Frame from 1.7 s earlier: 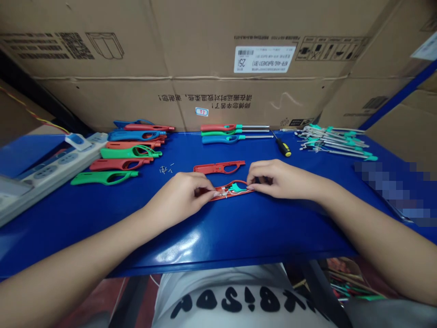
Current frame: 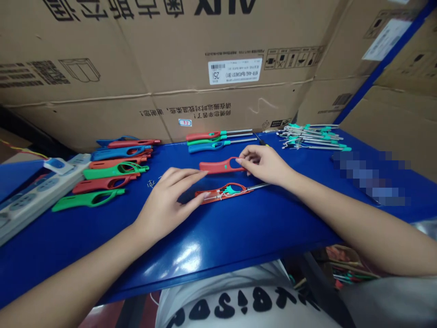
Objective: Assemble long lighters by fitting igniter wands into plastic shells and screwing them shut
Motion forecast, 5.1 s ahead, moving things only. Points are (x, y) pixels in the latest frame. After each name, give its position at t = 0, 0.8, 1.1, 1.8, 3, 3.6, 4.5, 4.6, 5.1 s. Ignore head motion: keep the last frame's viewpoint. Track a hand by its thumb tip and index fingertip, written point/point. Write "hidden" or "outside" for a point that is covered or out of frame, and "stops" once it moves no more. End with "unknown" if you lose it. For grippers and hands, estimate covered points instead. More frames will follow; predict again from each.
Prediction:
red lighter body with igniter wand: (225, 193) (221, 195) (221, 196) (220, 196) (217, 188) (213, 179) (210, 185) (209, 184) (205, 180)
red plastic shell cover: (223, 166) (220, 191) (219, 192) (219, 193) (216, 186) (212, 178) (208, 185) (208, 184) (204, 180)
left hand: (207, 193)/(208, 175) (213, 202)/(214, 190) (211, 202)/(213, 190) (209, 204)/(211, 192) (209, 197)/(208, 191) (206, 184)/(203, 196) (204, 196)/(210, 183) (203, 195)/(209, 181) (202, 190)/(204, 179)
right hand: (235, 162)/(240, 164) (233, 197)/(227, 186) (233, 197)/(226, 188) (233, 198)/(227, 188) (233, 185)/(230, 183) (234, 180)/(228, 170) (232, 184)/(223, 180) (232, 182)/(225, 179) (228, 180)/(221, 166)

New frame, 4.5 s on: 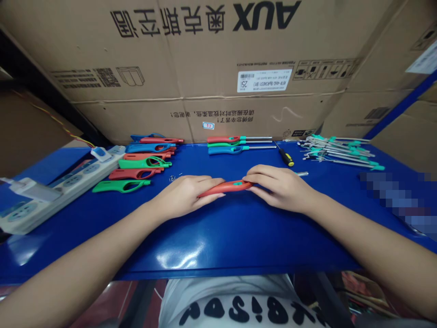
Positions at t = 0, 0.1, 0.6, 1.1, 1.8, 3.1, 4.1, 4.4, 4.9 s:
red lighter body with igniter wand: (229, 187) (229, 186) (225, 181) (223, 177) (226, 189) (233, 191) (239, 200) (241, 200) (255, 203)
red plastic shell cover: (228, 186) (228, 185) (224, 181) (221, 177) (224, 189) (232, 191) (238, 199) (239, 199) (253, 202)
black and yellow screwdriver: (287, 158) (287, 158) (287, 158) (287, 158) (287, 158) (287, 158) (213, 159) (215, 154) (271, 140)
small metal screw: hidden hidden hidden hidden hidden hidden hidden (184, 174) (229, 179)
left hand: (222, 197)/(228, 184) (221, 195)/(228, 183) (220, 190)/(222, 180) (216, 186)/(217, 176) (226, 197)/(226, 195) (222, 199)/(227, 185) (223, 213)/(239, 200) (226, 212)/(240, 202) (234, 213)/(247, 200)
right hand: (251, 188)/(242, 184) (251, 186)/(244, 183) (246, 184)/(241, 170) (265, 167)/(260, 166) (248, 190)/(242, 181) (257, 185)/(265, 181) (208, 163)/(208, 159) (209, 152)/(213, 150) (282, 119)/(274, 131)

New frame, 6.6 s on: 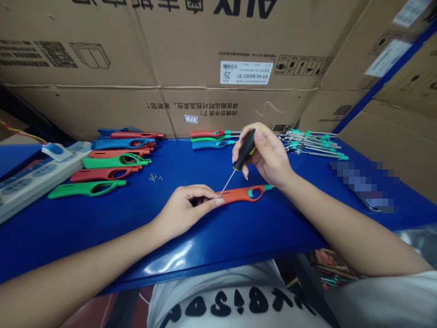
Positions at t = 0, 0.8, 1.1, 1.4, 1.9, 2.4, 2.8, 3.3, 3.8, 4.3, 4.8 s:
red lighter body with igniter wand: (242, 194) (239, 196) (239, 196) (239, 196) (237, 196) (237, 196) (237, 196) (237, 196) (239, 197) (233, 199) (236, 197)
red plastic shell cover: (241, 193) (238, 195) (238, 195) (238, 195) (236, 195) (236, 195) (236, 195) (236, 196) (237, 196) (232, 199) (235, 196)
black and yellow screwdriver: (244, 150) (237, 159) (244, 158) (235, 160) (241, 158) (240, 160) (238, 162) (237, 163) (221, 160) (212, 175) (211, 161)
small metal screw: (220, 196) (226, 209) (225, 208) (226, 210) (219, 197) stops
left hand: (224, 201)/(223, 205) (230, 214)/(232, 217) (231, 213)/(231, 216) (231, 216)/(231, 218) (222, 205)/(224, 189) (221, 206)/(225, 192) (222, 205)/(225, 192) (222, 206)/(225, 192) (222, 206)/(229, 195) (225, 203)/(228, 190) (224, 205)/(233, 193)
right hand: (257, 130)/(243, 139) (231, 178)/(227, 135) (227, 181)/(235, 132) (229, 176)/(222, 137) (224, 173)/(230, 137) (224, 173)/(229, 139) (224, 173)/(228, 140) (222, 175)/(226, 143) (210, 169)/(203, 146) (193, 179)/(192, 165) (209, 155)/(193, 143)

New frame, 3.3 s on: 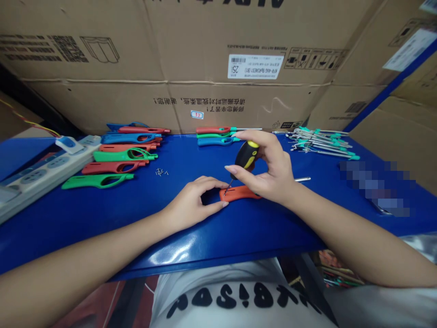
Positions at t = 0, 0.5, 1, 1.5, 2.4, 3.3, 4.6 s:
black and yellow screwdriver: (245, 158) (229, 155) (219, 171) (219, 157) (220, 158) (229, 169) (222, 167)
right hand: (229, 170)/(234, 138) (217, 164)/(209, 141) (200, 173)/(199, 159) (217, 150)/(200, 138) (219, 163)/(203, 152) (215, 165)/(212, 151) (217, 165)/(199, 157)

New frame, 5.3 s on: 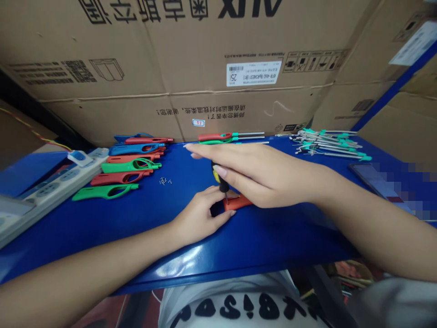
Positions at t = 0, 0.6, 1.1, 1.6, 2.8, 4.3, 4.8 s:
red lighter body with igniter wand: (240, 202) (245, 202) (245, 201) (243, 201) (242, 202) (226, 166) (222, 143)
red plastic shell cover: (239, 201) (243, 201) (244, 200) (241, 200) (241, 201) (223, 165) (220, 142)
black and yellow screwdriver: (221, 177) (222, 177) (220, 174) (218, 177) (223, 177) (292, 151) (286, 153)
left hand: (233, 210)/(238, 202) (234, 211)/(239, 199) (234, 211)/(241, 200) (234, 210)/(240, 201) (234, 211)/(239, 201) (200, 167)/(211, 162) (201, 148)/(212, 141)
right hand: (216, 173)/(191, 160) (207, 187)/(205, 170) (213, 179)/(205, 164) (220, 177)/(199, 170) (216, 179)/(203, 166) (289, 153)/(295, 154) (283, 156)/(288, 155)

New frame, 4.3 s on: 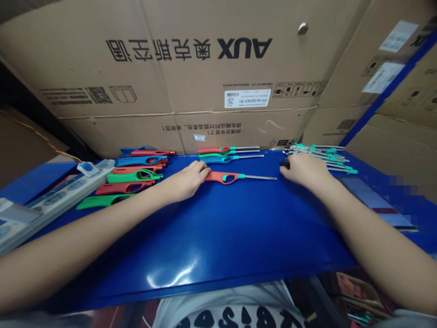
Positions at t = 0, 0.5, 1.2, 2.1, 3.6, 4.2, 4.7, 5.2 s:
red lighter body with igniter wand: (224, 178) (220, 156) (219, 155) (223, 154) (223, 155) (223, 156) (226, 154) (229, 154)
red plastic shell cover: (221, 177) (219, 155) (218, 154) (222, 154) (221, 154) (222, 155) (224, 154) (228, 154)
black and yellow screwdriver: (285, 164) (280, 166) (274, 163) (272, 161) (269, 163) stops
left hand: (200, 178)/(211, 174) (201, 160)/(212, 154) (206, 158)/(211, 158) (216, 162)/(218, 155) (217, 162)/(219, 155) (214, 158)/(221, 156) (222, 164)/(228, 155) (228, 162)/(232, 155)
right hand: (282, 166)/(288, 167) (277, 169)/(282, 168) (271, 165)/(276, 164) (267, 163)/(269, 158) (265, 164)/(270, 162) stops

